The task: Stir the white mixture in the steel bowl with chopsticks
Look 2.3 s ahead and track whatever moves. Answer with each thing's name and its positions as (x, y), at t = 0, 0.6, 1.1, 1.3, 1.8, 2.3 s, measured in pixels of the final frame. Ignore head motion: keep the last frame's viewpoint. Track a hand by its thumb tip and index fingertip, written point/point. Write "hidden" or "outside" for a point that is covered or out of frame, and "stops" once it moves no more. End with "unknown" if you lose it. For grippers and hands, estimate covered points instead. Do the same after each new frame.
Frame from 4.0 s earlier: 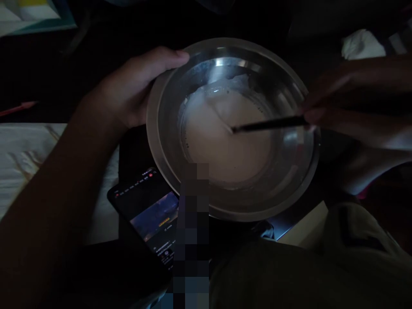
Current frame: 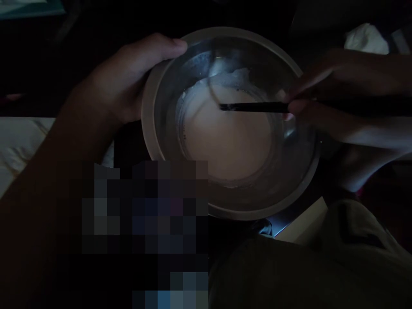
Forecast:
pair of black chopsticks: (296, 107) (300, 129) (297, 139) (289, 120) (298, 122) (308, 124)
left hand: (178, 48)/(191, 63) (171, 44)/(193, 64) (175, 45)/(198, 65) (174, 46)/(199, 64) (170, 44)/(199, 64) (170, 47)/(193, 67)
right hand: (296, 112)/(287, 113) (304, 127)/(293, 129) (301, 145)/(284, 145) (283, 122)/(277, 120) unknown

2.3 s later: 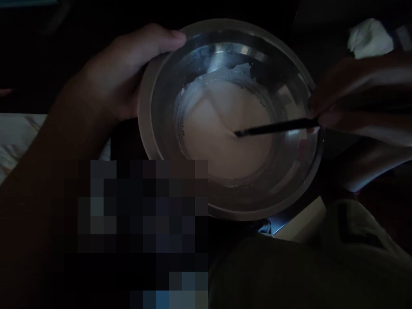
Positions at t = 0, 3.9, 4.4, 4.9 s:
pair of black chopsticks: (312, 123) (287, 137) (298, 118) (308, 102)
left hand: (168, 41)/(193, 62) (181, 43)/(211, 58) (183, 42)/(214, 56) (180, 41)/(212, 57)
right hand: (320, 128)/(296, 123) (290, 136)/(288, 142) unknown

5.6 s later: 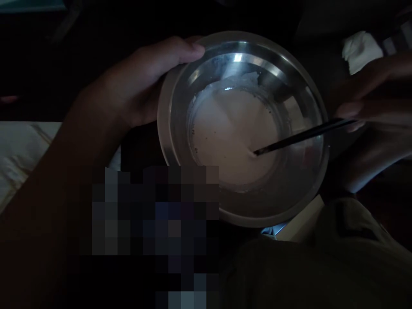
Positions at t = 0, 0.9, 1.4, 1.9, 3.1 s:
pair of black chopsticks: (328, 127) hidden hidden (330, 100) (345, 141)
left hand: (199, 50)/(228, 65) (195, 54)/(228, 63) (194, 54)/(225, 62) (196, 55)/(227, 60) (204, 57)/(230, 52)

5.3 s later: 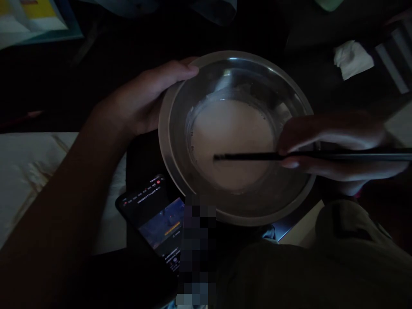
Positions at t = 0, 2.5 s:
right hand: (289, 165)/(280, 163) (296, 157)/(285, 155)

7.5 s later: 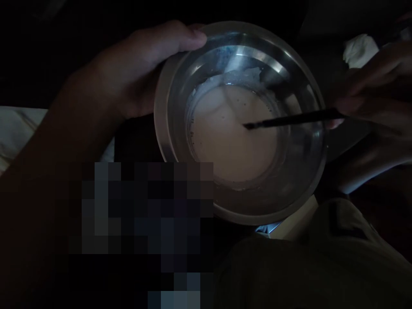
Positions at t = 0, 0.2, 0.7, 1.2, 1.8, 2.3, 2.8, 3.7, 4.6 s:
pair of black chopsticks: (323, 115) (308, 141) (313, 136) (331, 139) (328, 126) (324, 130) (323, 123) (322, 133) (330, 136)
left hand: (194, 40)/(222, 53) (193, 42)/(222, 53) (194, 43)/(231, 53) (206, 45)/(232, 41) (211, 43)/(235, 40) (200, 45)/(232, 50) (204, 46)/(234, 41) (202, 42)/(232, 49) (203, 42)/(231, 52)
right hand: (335, 117)/(326, 111) (322, 143)/(306, 135) (308, 136)/(300, 135) (301, 141)/(301, 141) (298, 127)/(300, 126) (298, 130)/(303, 131) (303, 125)/(304, 124) (305, 139)/(309, 138) (360, 127)/(324, 125)

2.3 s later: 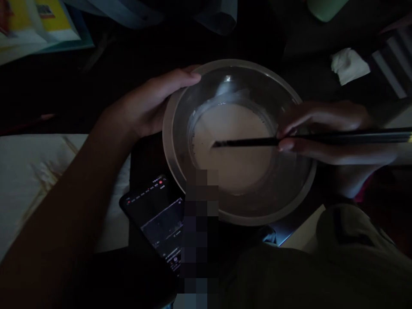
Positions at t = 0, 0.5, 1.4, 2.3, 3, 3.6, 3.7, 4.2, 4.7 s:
pair of black chopsticks: (303, 140) (301, 134) (302, 142) (309, 144) (296, 141) (299, 128) (306, 131) (305, 133) (307, 136)
right hand: (282, 141)/(286, 141) (286, 136)/(286, 135) (290, 148)/(291, 147) (328, 137)/(306, 135) (276, 144)/(275, 140) (293, 131)/(289, 129) (309, 133)/(297, 132) (303, 138)/(295, 136) (305, 137)/(296, 136)

